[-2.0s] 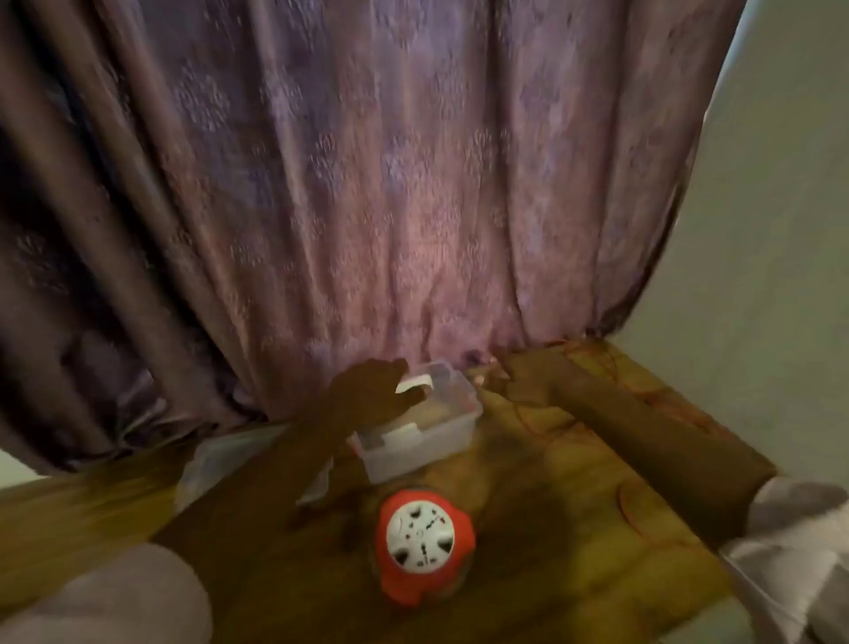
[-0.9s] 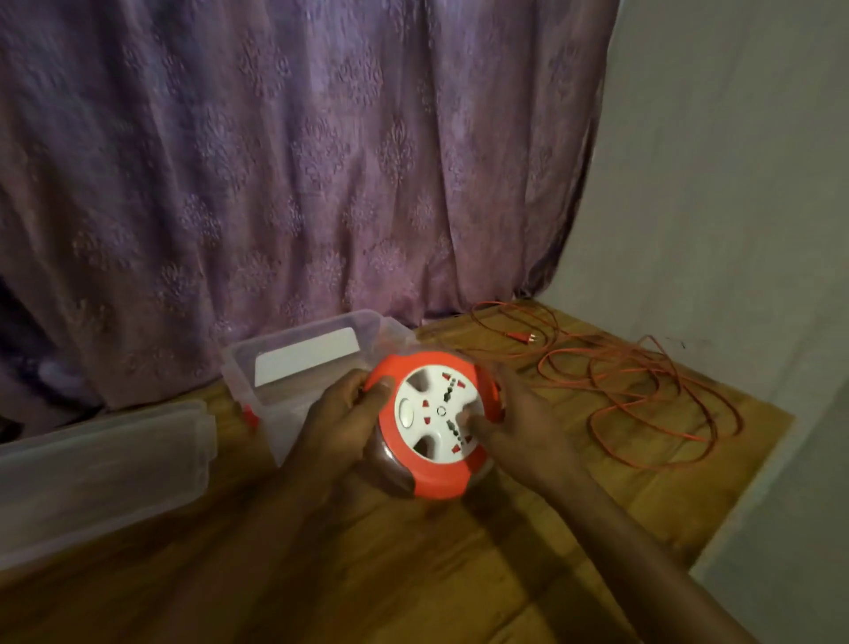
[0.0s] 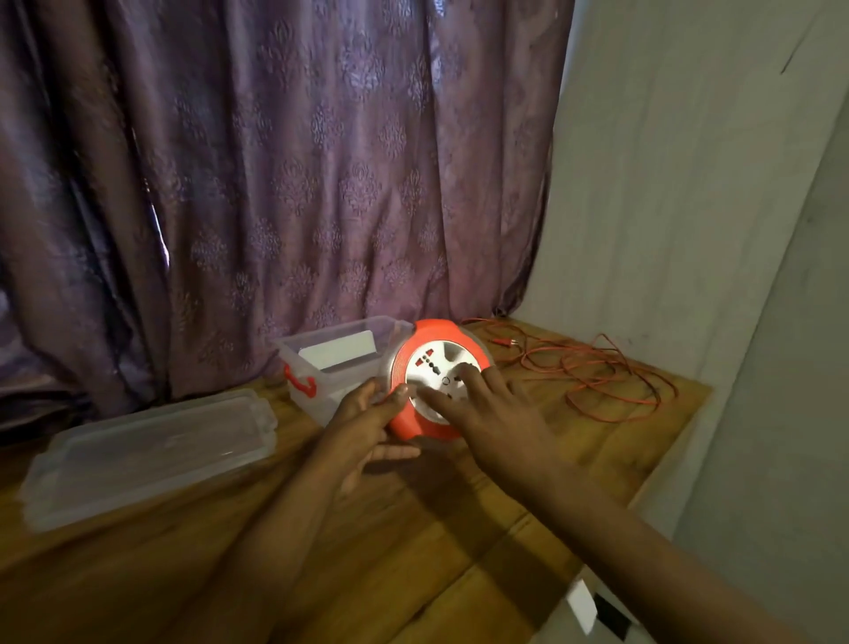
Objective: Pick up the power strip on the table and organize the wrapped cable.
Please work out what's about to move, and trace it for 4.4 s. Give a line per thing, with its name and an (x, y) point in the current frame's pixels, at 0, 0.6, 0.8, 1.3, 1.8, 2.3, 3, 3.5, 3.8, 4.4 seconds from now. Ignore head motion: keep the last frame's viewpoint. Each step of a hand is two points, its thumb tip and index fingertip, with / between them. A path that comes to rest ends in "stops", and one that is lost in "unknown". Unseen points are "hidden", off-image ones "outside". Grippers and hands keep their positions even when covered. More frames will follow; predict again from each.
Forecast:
left hand: (411, 386)/(411, 380) (415, 386)/(412, 368) (415, 389)/(412, 373) (411, 381)/(405, 367) (407, 387)/(404, 370) (398, 403)/(391, 386) (401, 403)/(396, 384) (413, 394)/(408, 376) (410, 389)/(404, 371) (413, 379)/(411, 362)
right hand: (466, 415)/(424, 381) (421, 368)/(457, 345) (438, 373)/(463, 358) (437, 399)/(428, 349) (439, 384)/(460, 351) (410, 392)/(438, 355) (429, 412)/(418, 365) (438, 388)/(464, 359) (445, 408)/(427, 358) (441, 391)/(439, 348)

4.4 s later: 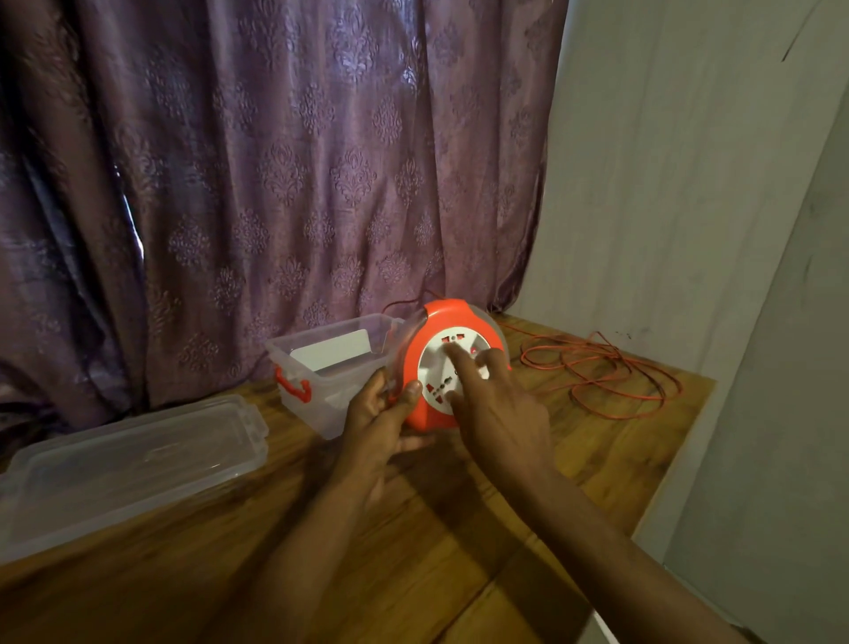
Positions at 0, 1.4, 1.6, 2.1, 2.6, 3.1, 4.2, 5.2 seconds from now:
orange and white round power strip reel: (452, 367) (461, 372) (470, 379) (463, 371) (473, 374) (488, 379) (509, 398) (495, 394)
left hand: (418, 381)/(415, 362) (423, 381)/(423, 364) (439, 393)/(435, 373) (430, 386)/(430, 367) (442, 387)/(436, 366) (452, 387)/(449, 366) (472, 405)/(468, 384) (464, 402)/(455, 377)
right hand: (450, 393)/(447, 347) (473, 405)/(439, 363) (451, 383)/(486, 348) (474, 409)/(439, 363) (461, 391)/(478, 345) (493, 415)/(484, 366) (544, 444)/(494, 389) (492, 428)/(485, 374)

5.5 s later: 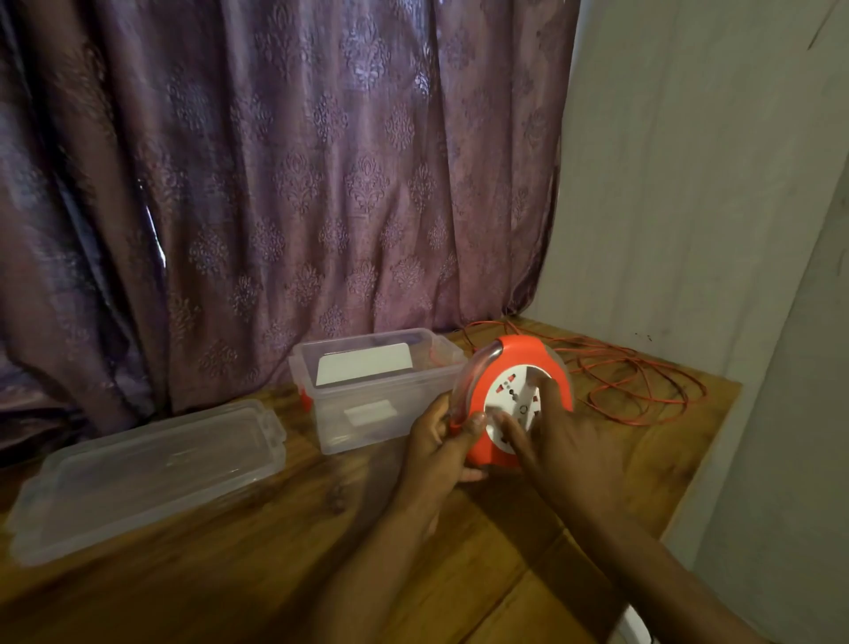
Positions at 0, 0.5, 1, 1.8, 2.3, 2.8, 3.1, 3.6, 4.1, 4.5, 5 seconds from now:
right hand: (497, 411)/(530, 369) (544, 443)/(495, 406) (505, 421)/(522, 370) (510, 432)/(499, 378) (529, 450)/(496, 385) (519, 395)/(543, 395) (522, 442)/(514, 387) (512, 413)/(541, 375) (524, 448)/(501, 389) (502, 432)/(504, 378) (504, 418)/(526, 378)

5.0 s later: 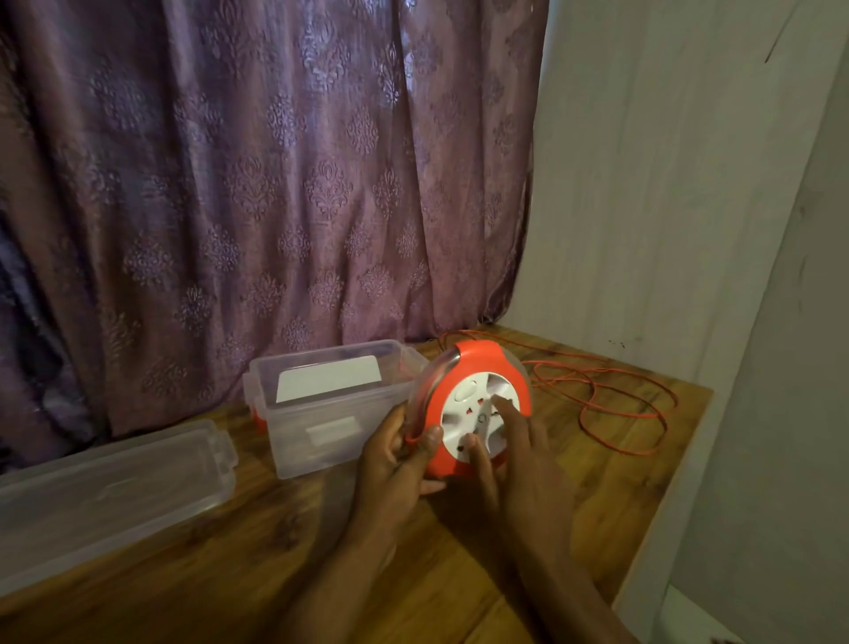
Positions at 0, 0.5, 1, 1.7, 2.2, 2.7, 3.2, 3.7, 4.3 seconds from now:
orange and white round power strip reel: (474, 410) (474, 405) (469, 388) (467, 391) (457, 382) (456, 381) (469, 389) (466, 389) (467, 408)
left hand: (438, 422)/(433, 398) (443, 416)/(435, 383) (437, 398)/(428, 372) (423, 393)/(409, 360) (422, 391)/(407, 363) (419, 382)/(404, 350) (432, 400)/(426, 378) (430, 395)/(420, 373) (427, 408)/(418, 375)
right hand: (468, 438)/(492, 394) (429, 490)/(455, 405) (459, 415)/(485, 363) (466, 435)/(448, 377) (457, 387)/(478, 357) (500, 428)/(442, 372) (466, 386)/(489, 353) (464, 431)/(450, 359) (474, 461)/(440, 397)

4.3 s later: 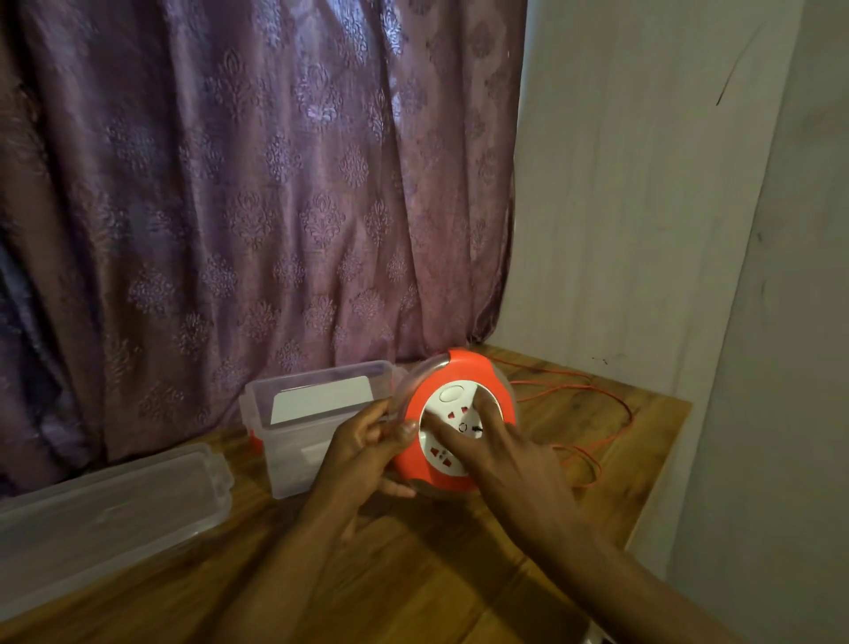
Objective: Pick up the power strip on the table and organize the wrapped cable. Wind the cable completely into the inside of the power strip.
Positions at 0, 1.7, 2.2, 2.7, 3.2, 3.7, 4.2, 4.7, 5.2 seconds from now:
orange and white round power strip reel: (455, 424) (299, 455) (314, 464) (310, 478) (324, 447) (371, 416) (373, 412) (392, 429) (430, 405)
orange power cable with plug: (580, 424) (527, 349) (537, 373) (554, 415) stops
left hand: (417, 425)/(409, 394) (234, 431)/(246, 394) (255, 436)/(263, 398) (256, 449)/(264, 416) (276, 434)/(283, 405) (330, 410)/(332, 380) (329, 405)/(333, 382) (352, 419)/(353, 390) (394, 403)/(390, 381)
right hand: (463, 474)/(430, 413) (545, 268)/(537, 255) unknown

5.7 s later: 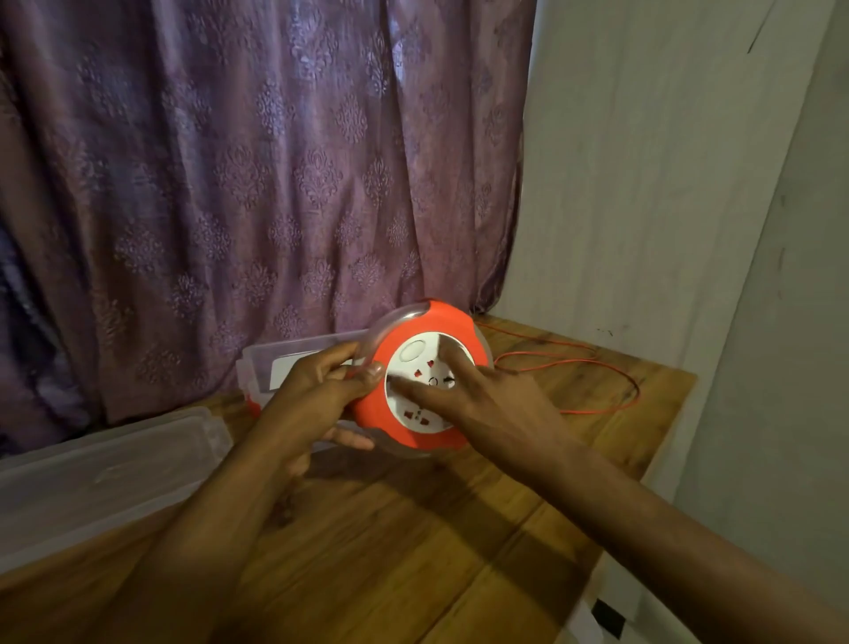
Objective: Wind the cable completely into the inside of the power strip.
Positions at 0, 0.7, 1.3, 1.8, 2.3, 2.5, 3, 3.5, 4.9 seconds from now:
orange and white round power strip reel: (423, 377) (433, 373) (434, 372) (435, 371) (437, 369) (442, 373) (434, 371) (432, 373) (450, 368)
left hand: (382, 364)/(380, 341) (396, 372)/(382, 345) (391, 361)/(387, 340) (397, 369)/(385, 344) (403, 371)/(393, 352) (413, 377)/(405, 357) (414, 376)/(402, 351) (407, 369)/(396, 351) (423, 370)/(410, 343)
right hand: (454, 403)/(403, 371) (420, 375)/(449, 328) (472, 398)/(415, 370) (434, 402)/(425, 345) (425, 395)/(438, 340) (428, 392)/(459, 352) (446, 378)/(449, 355) (482, 404)/(431, 363) (434, 380)/(468, 330)

